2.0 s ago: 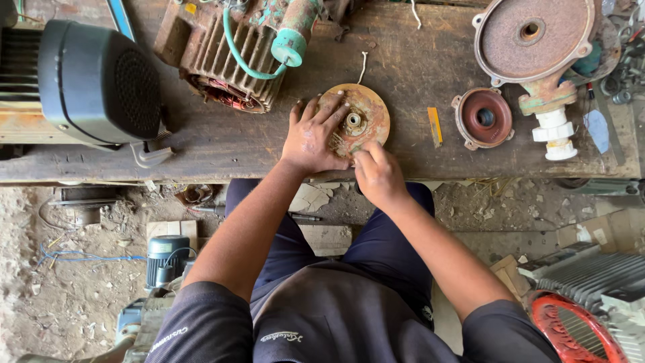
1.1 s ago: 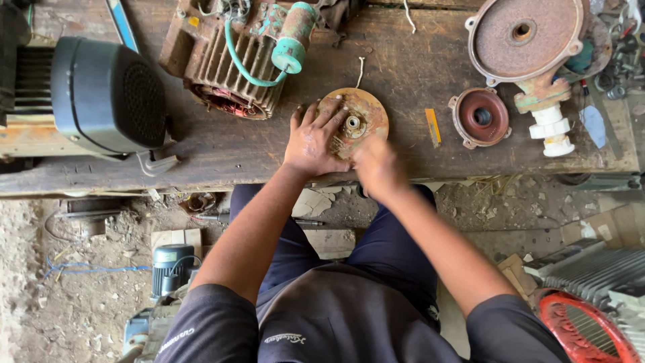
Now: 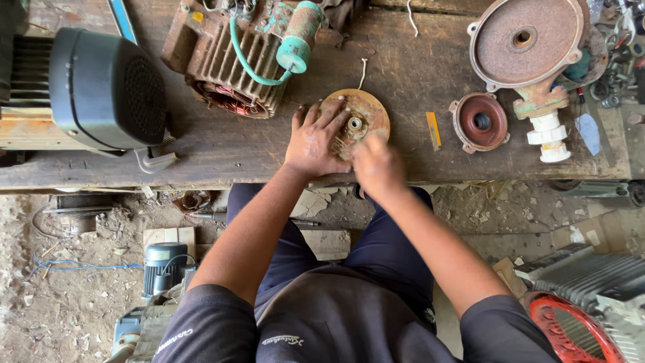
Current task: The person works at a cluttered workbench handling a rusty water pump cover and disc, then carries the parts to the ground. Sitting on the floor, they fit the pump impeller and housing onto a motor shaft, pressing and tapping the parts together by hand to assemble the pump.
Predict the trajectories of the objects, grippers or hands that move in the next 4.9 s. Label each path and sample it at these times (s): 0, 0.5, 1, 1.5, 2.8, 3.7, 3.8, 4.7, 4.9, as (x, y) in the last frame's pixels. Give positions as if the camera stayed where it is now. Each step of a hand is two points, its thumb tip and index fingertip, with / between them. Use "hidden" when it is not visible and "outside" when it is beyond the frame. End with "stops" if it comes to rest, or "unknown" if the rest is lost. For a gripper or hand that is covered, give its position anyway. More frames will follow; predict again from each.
rusty brass impeller disc: (355, 125) (354, 125) (355, 125) (354, 125) (354, 124) (352, 122) (353, 122) (345, 145) (347, 146)
small piece of green sandpaper: hidden hidden hidden hidden hidden (383, 135) (383, 138) (378, 162) (369, 154)
left hand: (353, 165)/(346, 107) (350, 170)/(346, 109) (352, 171)/(346, 110) (352, 169)/(347, 109) (351, 169)/(346, 109) (349, 166)/(343, 106) (351, 164)/(346, 104) (327, 187)/(352, 129) (340, 194)/(343, 124)
right hand: (359, 147)/(361, 148) (378, 139)/(378, 140) (378, 144)/(379, 143) (367, 154)/(367, 149) (382, 146)/(381, 145) (378, 146)/(377, 143) (368, 157)/(370, 154) (379, 175)/(381, 167) (372, 156)/(372, 153)

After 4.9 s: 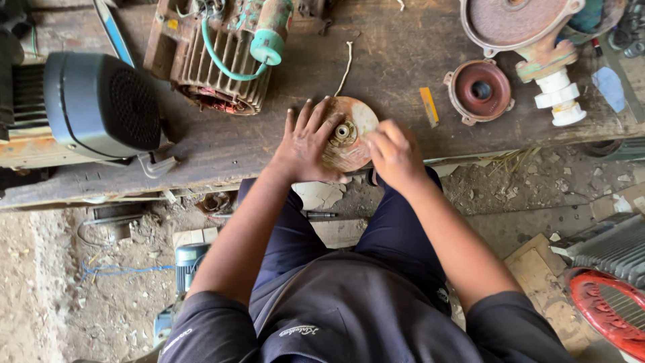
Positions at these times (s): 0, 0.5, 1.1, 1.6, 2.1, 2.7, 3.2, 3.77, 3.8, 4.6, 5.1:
left hand: (341, 182)/(336, 112) (348, 181)/(343, 118) (351, 174)/(342, 114) (350, 176)/(342, 116) stops
right hand: (367, 141)/(367, 138) (372, 145)/(368, 141) (363, 151)/(360, 145) (367, 142)/(373, 149) (367, 141)/(365, 138) (360, 155)/(356, 152) (358, 149)/(359, 147) (363, 151)/(366, 150) (364, 150)/(367, 149) (372, 147)/(375, 147) (368, 146)/(369, 147)

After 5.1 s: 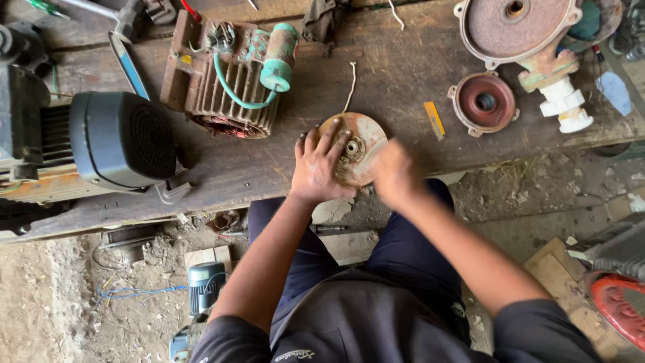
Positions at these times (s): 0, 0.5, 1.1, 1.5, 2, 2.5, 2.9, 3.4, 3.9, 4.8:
small piece of green sandpaper: hidden hidden hidden (390, 146) (403, 137) hidden hidden hidden hidden hidden
right hand: (376, 161)/(377, 162) (371, 176)/(367, 174) (371, 177)/(370, 178) (384, 159)/(384, 158) (402, 148)/(401, 144) (381, 169)/(379, 172) (384, 166)/(381, 170) (372, 180)/(371, 179) (386, 156)/(385, 157) (372, 164)/(370, 166)

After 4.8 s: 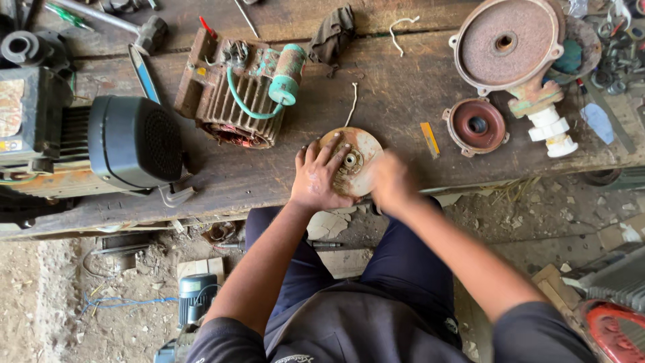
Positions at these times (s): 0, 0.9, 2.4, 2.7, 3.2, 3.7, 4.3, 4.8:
rusty brass impeller disc: (351, 160) (348, 157) (356, 166) (357, 167) (375, 170) (354, 166) (351, 161) (346, 160)
small piece of green sandpaper: hidden (405, 196) (416, 150) (428, 152) (439, 158) (419, 151) (396, 144) (389, 143)
left hand: (356, 202)/(347, 146) (357, 204)/(328, 152) (358, 189)/(337, 163) (361, 195)/(345, 169) (376, 204)/(366, 184) (353, 189)/(336, 168) (339, 174)/(317, 154) (333, 170)/(310, 150)
right hand: (370, 179)/(368, 181) (408, 203)/(408, 202) (416, 158)/(418, 153) (430, 162)/(433, 156) (440, 166)/(444, 163) (420, 159)/(423, 155) (396, 150)/(398, 146) (388, 149)/(390, 146)

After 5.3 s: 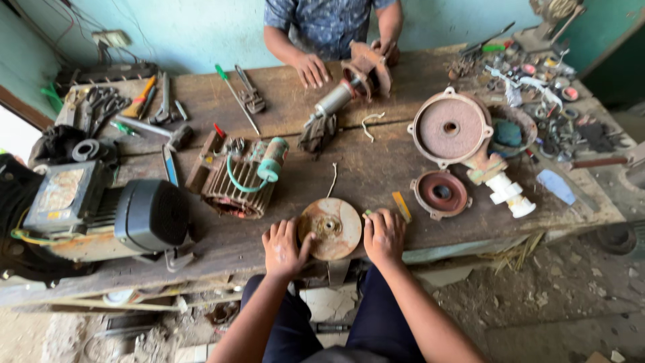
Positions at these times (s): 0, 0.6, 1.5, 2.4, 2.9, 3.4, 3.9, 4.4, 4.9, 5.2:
rusty brass impeller disc: (330, 228) (309, 230) (241, 252) (239, 252) (235, 240) (222, 225) stops
small piece of green sandpaper: (368, 214) (368, 210) (288, 241) (267, 230) (239, 209) (231, 207) (223, 204) stops
rusty finned motor housing with teal capacitor: (242, 178) (242, 178) (242, 178) (245, 179) (218, 161) (215, 149) (208, 143) stops
dark crumpled rag: (317, 132) (317, 132) (317, 132) (317, 132) (317, 132) (317, 132) (317, 132) (317, 132) (325, 137) (271, 149)
bent white string: (364, 122) (364, 122) (364, 122) (364, 122) (364, 122) (364, 122) (364, 122) (364, 122) (366, 127) (360, 141)
left hand: (312, 235)/(296, 219) (281, 233)/(277, 224) (226, 275)/(227, 273) (225, 281)/(225, 280) (225, 268)/(224, 269) (227, 255)/(221, 250) (293, 230)/(332, 233) (325, 188)/(344, 177) (317, 145)/(318, 127) (272, 165)/(269, 153)
right hand: (367, 220)/(369, 217) (366, 217)/(368, 213) (293, 248)/(292, 244) (273, 230)/(273, 227) (246, 215)/(238, 209) (226, 213)/(226, 206) (322, 246)/(322, 224) (382, 178)/(388, 169) (364, 147)/(367, 130) (360, 162)/(360, 155)

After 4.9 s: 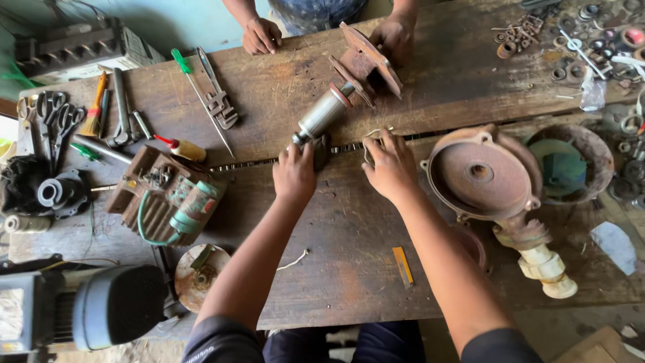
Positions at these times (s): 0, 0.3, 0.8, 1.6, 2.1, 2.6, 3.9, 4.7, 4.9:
rotor shaft with rusty pump cover: (353, 83) (353, 83) (357, 77) (359, 185) (369, 310) (375, 257) outside (453, 312) (420, 308)
dark crumpled rag: (316, 151) (251, 174) (249, 182) (249, 182) (249, 182) (249, 182) hidden hidden hidden
bent white string: (368, 138) (364, 140) (373, 168) (373, 168) (373, 168) (373, 168) (373, 168) hidden hidden
left hand: (307, 162)/(308, 138) (255, 193)/(250, 178) (348, 135)/(326, 100) (366, 241)/(351, 214) (394, 293)/(349, 252) (382, 258)/(364, 251) outside (448, 319)/(432, 325) (416, 314)/(403, 319)
right hand: (366, 162)/(369, 140) (365, 165)/(364, 156) (376, 99)/(401, 71) (342, 236)/(348, 199) outside/(357, 338) (371, 237)/(352, 208) (526, 351)/(509, 332) (437, 287)/(436, 278) (403, 287)/(401, 279)

